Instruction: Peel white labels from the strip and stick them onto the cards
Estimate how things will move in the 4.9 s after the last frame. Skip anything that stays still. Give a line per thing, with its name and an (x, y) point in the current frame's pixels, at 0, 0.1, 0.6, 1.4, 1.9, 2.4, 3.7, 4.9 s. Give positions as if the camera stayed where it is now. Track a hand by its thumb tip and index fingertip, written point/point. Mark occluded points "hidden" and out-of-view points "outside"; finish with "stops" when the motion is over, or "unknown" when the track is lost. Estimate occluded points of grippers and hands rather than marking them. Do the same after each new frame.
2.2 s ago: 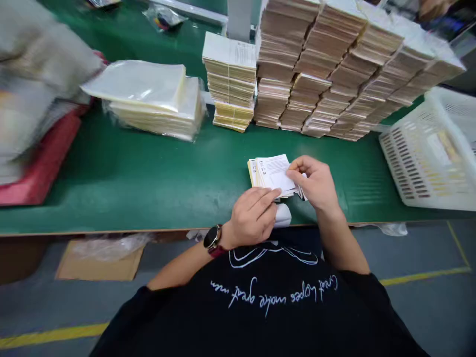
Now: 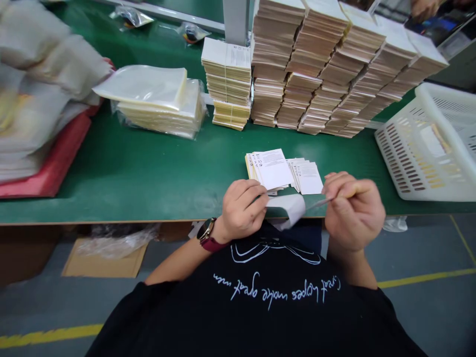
white label strip: (287, 207) (281, 211) (274, 206) (275, 207) (276, 208) (279, 205) (277, 207) (279, 209)
white printed card: (274, 169) (274, 169) (274, 169) (277, 166) (307, 177) (313, 177) hidden hidden
white printed card: hidden hidden hidden hidden (275, 168) (275, 168) (270, 168) (308, 179)
white adhesive label: (318, 203) (314, 182) (278, 173) (280, 174) (309, 183) hidden hidden hidden
right hand: (334, 196)/(337, 199) (327, 173)/(332, 176) (281, 163)/(285, 164) (283, 164)/(287, 170) (317, 173)/(320, 170) (291, 210)/(293, 211) (281, 166)/(283, 165) (287, 210)/(289, 211)

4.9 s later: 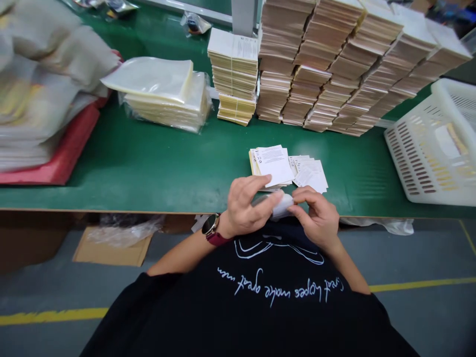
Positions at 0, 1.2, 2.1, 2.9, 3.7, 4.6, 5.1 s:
white printed card: (274, 166) (274, 166) (279, 161) (313, 173) (313, 173) hidden hidden
white printed card: hidden hidden hidden (277, 161) (277, 161) (274, 163) (312, 171)
white adhesive label: hidden hidden hidden hidden (314, 171) (278, 172) (313, 179)
left hand: (268, 202)/(276, 195) (267, 198)/(273, 194) (268, 196)/(275, 194) (267, 199)/(266, 206) (268, 197)/(276, 194) (268, 197)/(274, 195) (274, 207)/(261, 208)
right hand: (289, 207)/(290, 208) (279, 161)/(282, 164) (285, 162)/(293, 167) (295, 202)/(300, 187) (329, 163)/(332, 168) (284, 159)/(292, 152) (317, 168)/(324, 173)

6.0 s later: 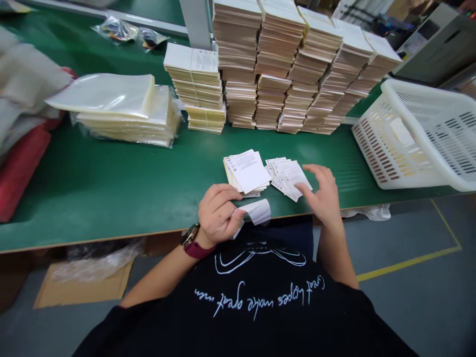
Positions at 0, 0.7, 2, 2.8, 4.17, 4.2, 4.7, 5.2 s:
white label strip: (256, 211) (253, 217) (249, 208) (250, 207) (241, 202) (243, 203) (241, 204) (272, 196)
white printed card: (251, 172) (251, 172) (251, 172) (248, 171) (282, 170) (282, 168) hidden hidden
loose pile of white cards: (289, 178) (289, 178) (289, 178) (289, 178) (280, 168) (280, 165) (288, 151) (286, 152)
left hand: (244, 208)/(238, 214) (242, 212)/(249, 210) (238, 205)/(247, 203) (238, 204)/(247, 203) (227, 194)/(234, 191) (228, 194)/(235, 192) (224, 192)/(230, 190) (250, 180)/(265, 179)
right hand: (294, 184)/(299, 169) (262, 214)/(261, 211) (265, 163)/(271, 163) (253, 169)/(261, 163) (271, 183)/(282, 157) (271, 179)/(281, 155) (273, 159)/(287, 141) (274, 147)/(282, 141)

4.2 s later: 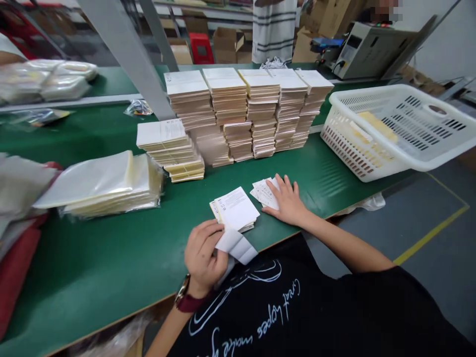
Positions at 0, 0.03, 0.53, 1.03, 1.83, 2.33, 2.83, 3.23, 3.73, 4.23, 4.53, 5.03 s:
white label strip: (237, 245) (239, 245) (238, 245) (261, 234) stops
loose pile of white cards: (267, 193) (267, 192) (275, 178) (273, 178) (275, 179) (276, 182) (276, 181) (275, 181) (277, 180) (282, 179) (277, 180) (276, 182)
left hand: (222, 240)/(227, 237) (222, 240)/(228, 236) (218, 240)/(224, 236) (236, 227)/(249, 223) (245, 216)/(250, 215) stops
right hand: (263, 210)/(267, 182) (262, 206)/(265, 180) (259, 187)/(267, 166) (256, 177)/(263, 167) (269, 167)/(267, 163) (263, 186)/(260, 166) (269, 186)/(261, 164) (273, 179)/(264, 165) (270, 177)/(259, 165) (280, 173)/(282, 154) (284, 186)/(286, 164) (286, 181)/(287, 165)

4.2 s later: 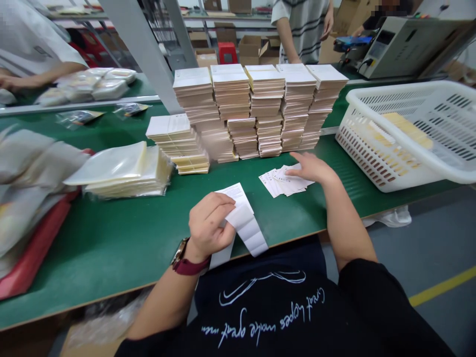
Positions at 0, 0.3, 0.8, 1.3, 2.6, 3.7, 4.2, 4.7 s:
white label strip: (248, 230) (248, 230) (248, 231) (246, 236) (235, 246) (235, 248) (232, 251) (233, 251)
white printed card: (235, 199) (235, 199) (235, 199) (235, 199) (235, 199) (263, 194) (245, 204) (245, 204)
white adhesive label: hidden hidden hidden hidden (239, 208) (268, 202) hidden hidden
left hand: (234, 214)/(242, 213) (236, 214)/(243, 213) (234, 216)/(242, 214) (231, 220)/(236, 231) (224, 243)/(232, 236) (225, 246)/(231, 244) (224, 249)/(224, 248) (224, 251)/(230, 248)
right hand: (284, 173)/(289, 154) (287, 188)/(291, 165) (289, 183)/(293, 166) (253, 231)/(248, 216) (239, 199)/(244, 199) (265, 195)/(270, 199) (245, 247)/(239, 247) (241, 246)/(237, 241)

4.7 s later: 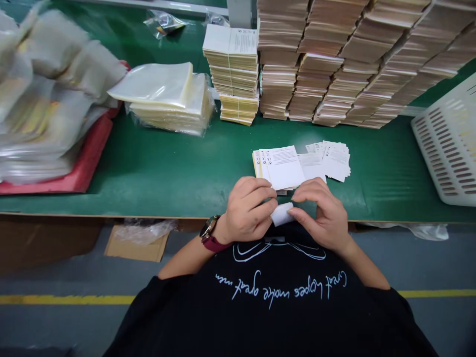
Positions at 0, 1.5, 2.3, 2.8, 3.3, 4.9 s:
white label strip: (282, 213) (283, 206) (285, 207) (281, 209) (292, 211) (314, 221)
white printed card: (283, 168) (282, 167) (314, 169) (310, 170) stops
white adhesive label: (283, 213) (286, 176) (315, 176) hidden hidden hidden
left hand: (271, 210)/(279, 209) (271, 200)/(276, 202) (272, 202)/(275, 204) (270, 203)/(272, 210) (253, 193)/(265, 181) (295, 219)/(318, 216)
right hand: (290, 210)/(291, 205) (285, 168)/(295, 161) (319, 164)/(322, 159) (291, 214)/(292, 212) (303, 206)/(304, 206) (319, 213)/(314, 208)

